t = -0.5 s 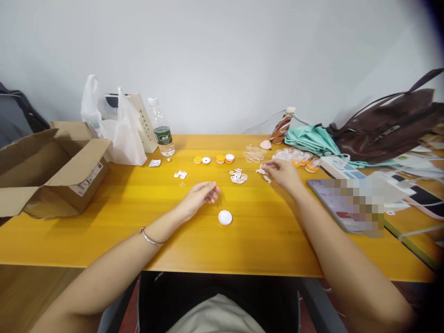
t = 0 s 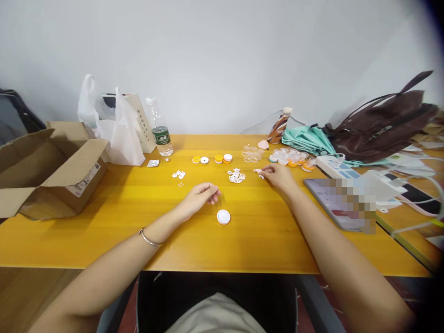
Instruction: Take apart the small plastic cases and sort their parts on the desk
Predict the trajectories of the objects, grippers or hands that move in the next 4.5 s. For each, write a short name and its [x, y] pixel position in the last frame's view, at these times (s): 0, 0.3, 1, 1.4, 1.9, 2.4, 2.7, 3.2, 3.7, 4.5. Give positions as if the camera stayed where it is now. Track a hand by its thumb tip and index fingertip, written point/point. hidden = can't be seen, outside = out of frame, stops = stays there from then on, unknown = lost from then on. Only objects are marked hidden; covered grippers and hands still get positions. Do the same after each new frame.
white round case half: [223, 216] [223, 216] [226, 206] [228, 162] [221, 167] stops
bunch of white plastic clips: [237, 176] [237, 176] [237, 176] [237, 176] [237, 176] [240, 183] [243, 187] [249, 186] stops
bunch of small white plastic parts: [260, 172] [260, 172] [260, 172] [260, 172] [260, 172] [260, 172] [260, 172] [261, 173] [269, 178] [281, 185]
left hand: [219, 186]/[219, 194] [224, 220]/[224, 205] [223, 224]/[221, 213] [223, 224]/[223, 213] [223, 224]/[223, 213] [223, 223]/[222, 213] [223, 224]/[222, 213] [223, 224]/[222, 213] [223, 224]/[222, 213] [226, 219]/[224, 211]
right hand: [260, 172]/[262, 172] [245, 173]/[249, 177] [229, 212]/[222, 203] [227, 167]/[226, 163] [225, 163]/[224, 163] [231, 177]/[226, 175] [239, 185]/[233, 181] [259, 166]/[256, 168] [268, 179]/[260, 175] [229, 225]/[228, 205]

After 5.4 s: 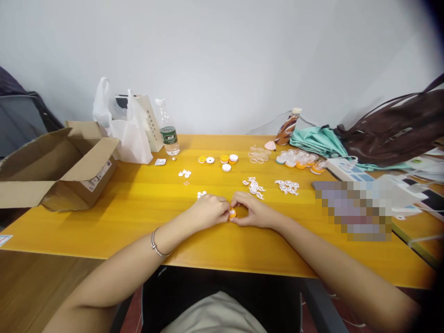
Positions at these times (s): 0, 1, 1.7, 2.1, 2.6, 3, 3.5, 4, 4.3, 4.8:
left hand: [228, 214]/[226, 215] [203, 193]/[195, 199] [233, 214]/[233, 212] [234, 212]/[231, 211] [232, 212]/[228, 212] [233, 210]/[228, 209] [200, 190]/[199, 194] [226, 208]/[222, 206] [229, 211]/[224, 210] [229, 211]/[225, 211]

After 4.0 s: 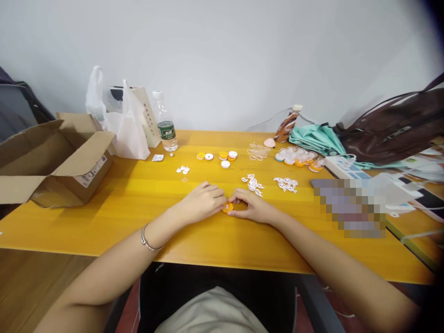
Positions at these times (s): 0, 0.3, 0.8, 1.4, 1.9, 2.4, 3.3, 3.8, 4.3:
orange round case half: [228, 207] hidden hidden hidden [229, 209] [227, 208] [227, 207] [227, 207] [239, 189]
left hand: [225, 205]/[221, 203] [228, 208]/[223, 207] [228, 209]/[223, 208] [228, 208]/[223, 207] [229, 207]/[225, 206] [203, 183]/[203, 184] [181, 174]/[183, 177] [183, 178]/[187, 180] [181, 177]/[188, 178]
right hand: [230, 212]/[229, 205] [229, 213]/[231, 207] [229, 213]/[232, 207] [230, 213]/[230, 206] [230, 213]/[229, 206] [230, 213]/[227, 205] [230, 213]/[228, 206] [231, 213]/[228, 204] [239, 194]/[240, 186]

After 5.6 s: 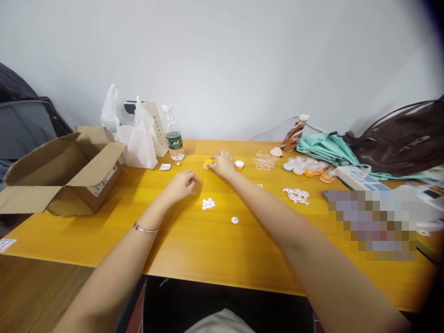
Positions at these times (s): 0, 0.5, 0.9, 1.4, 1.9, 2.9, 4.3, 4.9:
orange round case half: [209, 164] [200, 172] [200, 172] [200, 172] [201, 171] [205, 170] stops
small white plastic wheel: [234, 220] [234, 220] [211, 198] [191, 179] hidden hidden [190, 186] [190, 186]
white round case half: hidden hidden hidden hidden hidden [289, 162] [236, 216] [235, 217]
clear plastic lid: hidden hidden hidden hidden hidden [289, 160] [238, 210] [239, 210]
left hand: [191, 181]/[197, 183] [220, 204]/[226, 201] [237, 220]/[240, 225] [188, 184]/[188, 182] [201, 173]/[198, 171] [201, 168]/[204, 167] [242, 228]/[232, 223] [242, 229]/[233, 223]
right hand: [207, 164]/[210, 160] [236, 153]/[236, 151] [277, 163]/[273, 161] [270, 169]/[265, 167] [313, 164]/[313, 160] [283, 162]/[286, 155] [235, 220]/[233, 199] [236, 219]/[235, 209]

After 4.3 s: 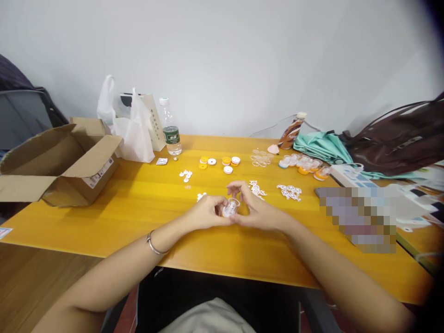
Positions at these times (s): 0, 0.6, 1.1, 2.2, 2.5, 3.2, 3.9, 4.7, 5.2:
white round case half: [230, 210] [229, 210] [230, 209] [231, 210] [231, 209] [228, 205] [231, 210] [224, 224] [224, 224]
clear plastic lid: [232, 204] [232, 204] [235, 202] [241, 185] [274, 169] hidden hidden hidden hidden
small white plastic hub piece: hidden hidden hidden [233, 205] [233, 203] [231, 200] [240, 201] [238, 184] [228, 191]
left hand: [235, 222]/[226, 216] [235, 222]/[227, 216] [234, 219]/[230, 215] [238, 221]/[232, 214] [238, 219]/[232, 211] [236, 215]/[229, 206] [236, 221]/[234, 215] [229, 211]/[231, 206] [229, 198]/[228, 190]
right hand: [228, 214]/[227, 194] [229, 212]/[229, 203] [230, 210]/[230, 198] [243, 184]/[246, 177] [271, 170]/[276, 164] [240, 186]/[246, 191] [241, 196]/[245, 202] [242, 185]/[238, 178] [230, 194]/[232, 194]

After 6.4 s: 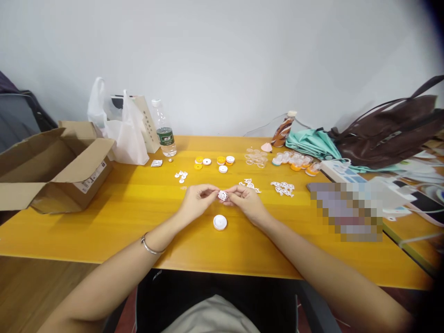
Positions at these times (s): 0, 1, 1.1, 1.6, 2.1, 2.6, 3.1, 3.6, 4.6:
small white plastic hub piece: [223, 195] [224, 196] [224, 196] [214, 186] [219, 189] [224, 198] [224, 198] [223, 196] [211, 184]
left hand: [220, 192]/[221, 192] [223, 201]/[226, 195] [223, 200]/[225, 194] [216, 188]/[217, 186] [220, 190]/[224, 186] [223, 196]/[221, 202] [225, 195]/[221, 204] [224, 194]/[220, 201] [213, 182]/[212, 188]
right hand: [224, 193]/[224, 194] [223, 196]/[224, 194] [223, 195]/[224, 194] [247, 178]/[245, 179] [243, 178]/[240, 177] [225, 197]/[227, 197] [226, 193]/[229, 197] [225, 196]/[228, 195] [247, 175]/[248, 176]

